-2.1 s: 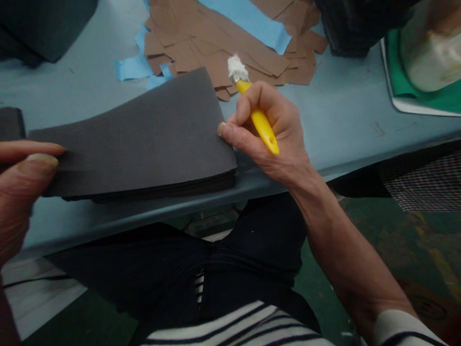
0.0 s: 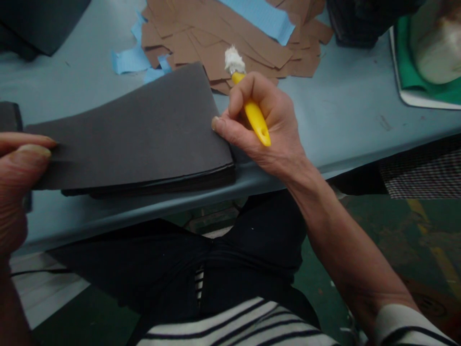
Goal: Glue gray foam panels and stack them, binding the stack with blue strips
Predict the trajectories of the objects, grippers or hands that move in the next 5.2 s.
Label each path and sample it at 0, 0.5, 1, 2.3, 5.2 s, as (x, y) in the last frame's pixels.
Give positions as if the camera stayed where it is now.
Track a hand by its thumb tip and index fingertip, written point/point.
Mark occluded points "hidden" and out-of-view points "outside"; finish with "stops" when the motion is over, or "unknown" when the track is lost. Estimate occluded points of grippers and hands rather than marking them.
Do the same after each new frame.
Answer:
yellow-handled glue brush: (247, 96) (245, 96) (241, 93) (237, 93) (234, 100)
gray tapered foam panel: (143, 136) (141, 137) (150, 137) (146, 143) (151, 150)
right hand: (193, 130)/(237, 119) (201, 130)/(234, 122) (206, 139)/(227, 128) (208, 137)/(224, 133) (210, 143)/(232, 128)

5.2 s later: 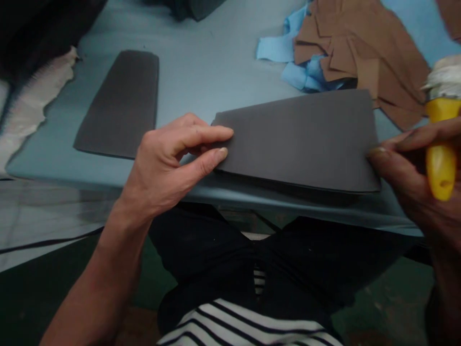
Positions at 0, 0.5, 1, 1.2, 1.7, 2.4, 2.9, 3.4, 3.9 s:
yellow-handled glue brush: (443, 125) (447, 123) outside outside (431, 103) (440, 100) (429, 123) (409, 146) outside
gray tapered foam panel: (303, 142) (271, 149) (252, 148) (252, 145) (249, 141) (246, 140) (248, 141) (251, 150) (253, 153)
left hand: (223, 151)/(233, 137) (224, 154)/(238, 135) (220, 149)/(232, 132) (225, 149)/(250, 138) (312, 190)/(296, 138) (301, 177)/(312, 163) (308, 177)/(316, 168) (308, 173)/(316, 169) (332, 175)/(322, 171)
right hand: (353, 155)/(389, 148) (363, 151)/(389, 151) (380, 144)/(400, 140) (387, 148)/(371, 152) (384, 146)/(356, 148) (388, 145)/(359, 148) (340, 188)/(355, 170) (349, 182)/(352, 179) (385, 139)/(385, 148)

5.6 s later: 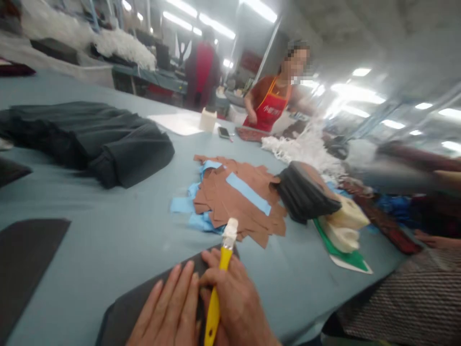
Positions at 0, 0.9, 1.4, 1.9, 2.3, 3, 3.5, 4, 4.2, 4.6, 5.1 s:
yellow-handled glue brush: (222, 272) hidden hidden (226, 261) (224, 252) (220, 267) (221, 266) (222, 266) (221, 266) (222, 268) (225, 270)

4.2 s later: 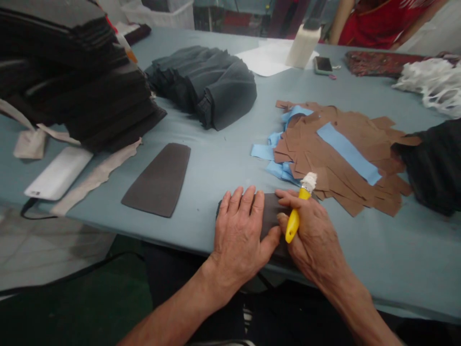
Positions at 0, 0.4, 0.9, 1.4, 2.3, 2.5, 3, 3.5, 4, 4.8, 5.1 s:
yellow-handled glue brush: (300, 206) (302, 207) (308, 208) (296, 209) (267, 210) (266, 205) (267, 203) (268, 201) (268, 206) (265, 201) (267, 207)
left hand: (277, 223)/(262, 194) (282, 229)/(272, 199) (299, 238)/(297, 208) (304, 242)/(300, 211) (298, 233)/(298, 204) (295, 227)/(302, 202) (290, 229)/(298, 204) (293, 234)/(302, 208) (299, 238)/(306, 205) (292, 234)/(305, 207) (299, 238)/(303, 204)
right hand: (281, 215)/(277, 205) (282, 215)/(277, 205) (290, 218)/(287, 203) unknown

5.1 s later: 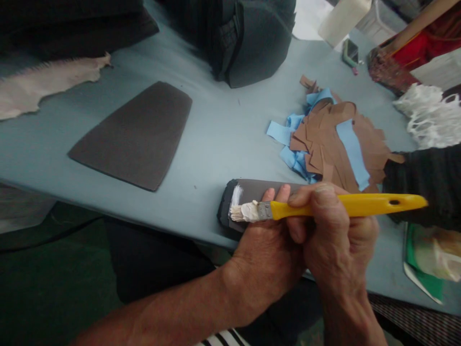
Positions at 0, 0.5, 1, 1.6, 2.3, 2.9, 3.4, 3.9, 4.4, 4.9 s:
yellow-handled glue brush: (326, 206) (371, 193) (446, 256) (398, 230) (396, 264) (392, 261) (400, 266) (398, 254) (351, 216) (337, 206)
left hand: (306, 234)/(324, 200) (312, 241)/(310, 212) (302, 236)/(307, 205) (280, 232)/(303, 204) (289, 229)/(304, 203) (280, 221)/(301, 198) (279, 218)/(300, 197) (308, 238)/(308, 203) (317, 230)/(338, 196) (312, 226)/(331, 197)
right hand: (310, 178)/(292, 210) (416, 160)/(361, 187) outside/(434, 249) (425, 217)/(372, 224) (411, 254)/(388, 257) (407, 254)/(377, 259) (432, 261)/(386, 263) (446, 241)/(361, 239) (368, 191)/(316, 206) (343, 182)/(300, 197)

